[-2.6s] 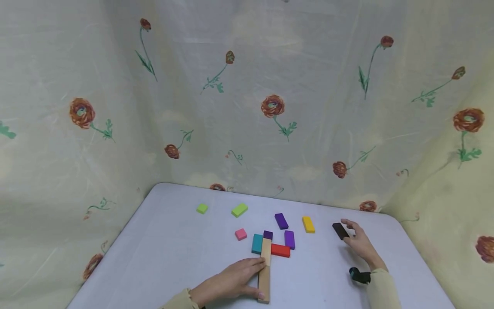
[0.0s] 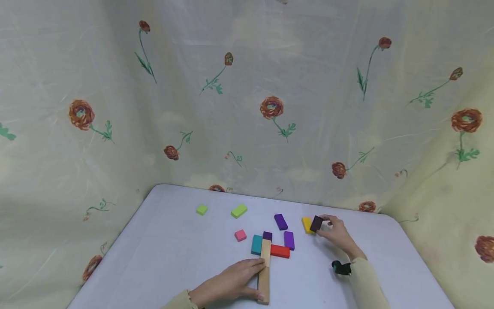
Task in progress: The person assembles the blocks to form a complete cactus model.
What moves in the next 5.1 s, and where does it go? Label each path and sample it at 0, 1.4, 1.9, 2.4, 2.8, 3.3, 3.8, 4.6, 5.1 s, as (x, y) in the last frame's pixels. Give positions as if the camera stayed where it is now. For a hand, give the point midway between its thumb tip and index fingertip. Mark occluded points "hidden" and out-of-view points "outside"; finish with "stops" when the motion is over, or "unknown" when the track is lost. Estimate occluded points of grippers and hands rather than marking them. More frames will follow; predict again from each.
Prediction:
dark brown rectangular block: (316, 224) (291, 224) stops
right hand: (319, 220) (293, 217) (293, 218) (292, 217) (291, 218) (290, 217) (291, 218) (296, 216) (307, 219)

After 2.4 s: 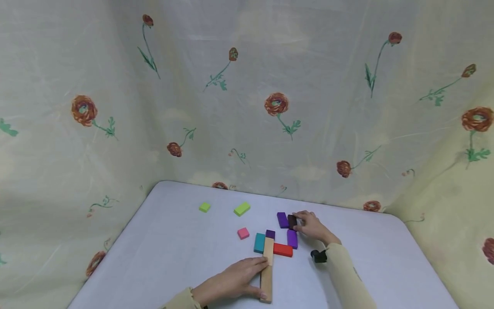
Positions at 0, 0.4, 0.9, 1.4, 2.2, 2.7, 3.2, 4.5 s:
right hand: (295, 216) (295, 217) (293, 216) (294, 217) (299, 215) (310, 218) (315, 219) (313, 223)

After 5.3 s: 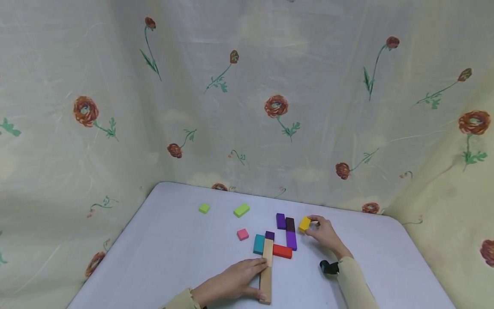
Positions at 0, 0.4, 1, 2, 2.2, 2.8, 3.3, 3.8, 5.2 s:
yellow rectangular block: (305, 224) (292, 219) (275, 219) (271, 223) stops
right hand: (307, 220) (295, 214) (278, 215) (274, 218) stops

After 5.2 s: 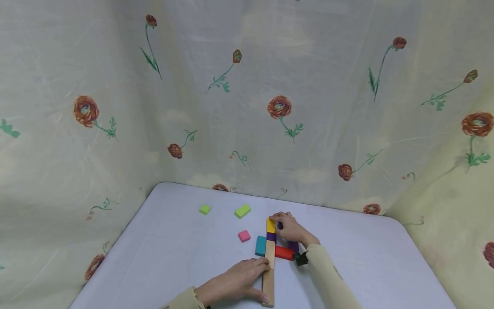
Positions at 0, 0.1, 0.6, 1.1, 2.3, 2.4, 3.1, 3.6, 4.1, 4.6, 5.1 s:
dark purple rectangular block: (280, 225) (280, 225) (280, 225) (280, 225) (283, 222) (283, 222) (282, 220) (282, 216) (279, 213) (275, 212) (273, 211)
right hand: (275, 220) (275, 220) (276, 219) (286, 210) (287, 216) (287, 216) (286, 215) (286, 211) (284, 209) (280, 208) (277, 207)

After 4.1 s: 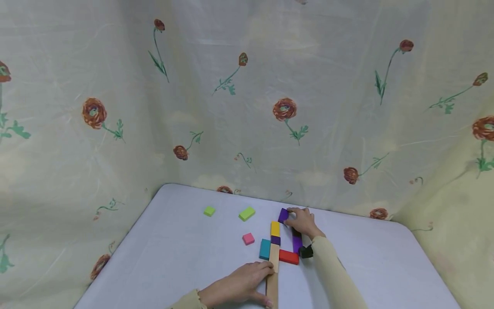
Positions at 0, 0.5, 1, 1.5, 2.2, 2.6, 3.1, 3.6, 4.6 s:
right hand: (288, 212) (284, 211) (281, 210) (280, 210) (281, 212) (280, 213) (280, 214) (283, 211) (303, 226)

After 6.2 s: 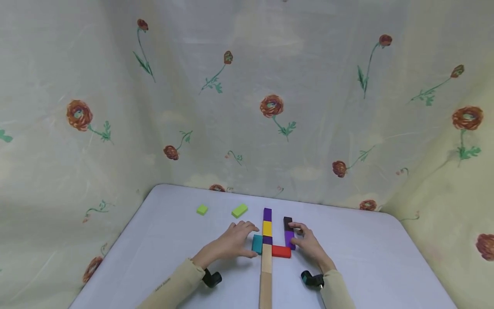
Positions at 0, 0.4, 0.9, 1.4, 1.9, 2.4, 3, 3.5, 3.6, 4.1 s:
small pink square block: (241, 235) (241, 235) (242, 235) (241, 236) (241, 236) (243, 234) (250, 225) (254, 216) (254, 214) (258, 208)
left hand: (263, 238) (257, 235) (248, 232) (247, 232) (247, 232) (250, 229) (257, 220) (260, 212) (260, 211) (263, 205)

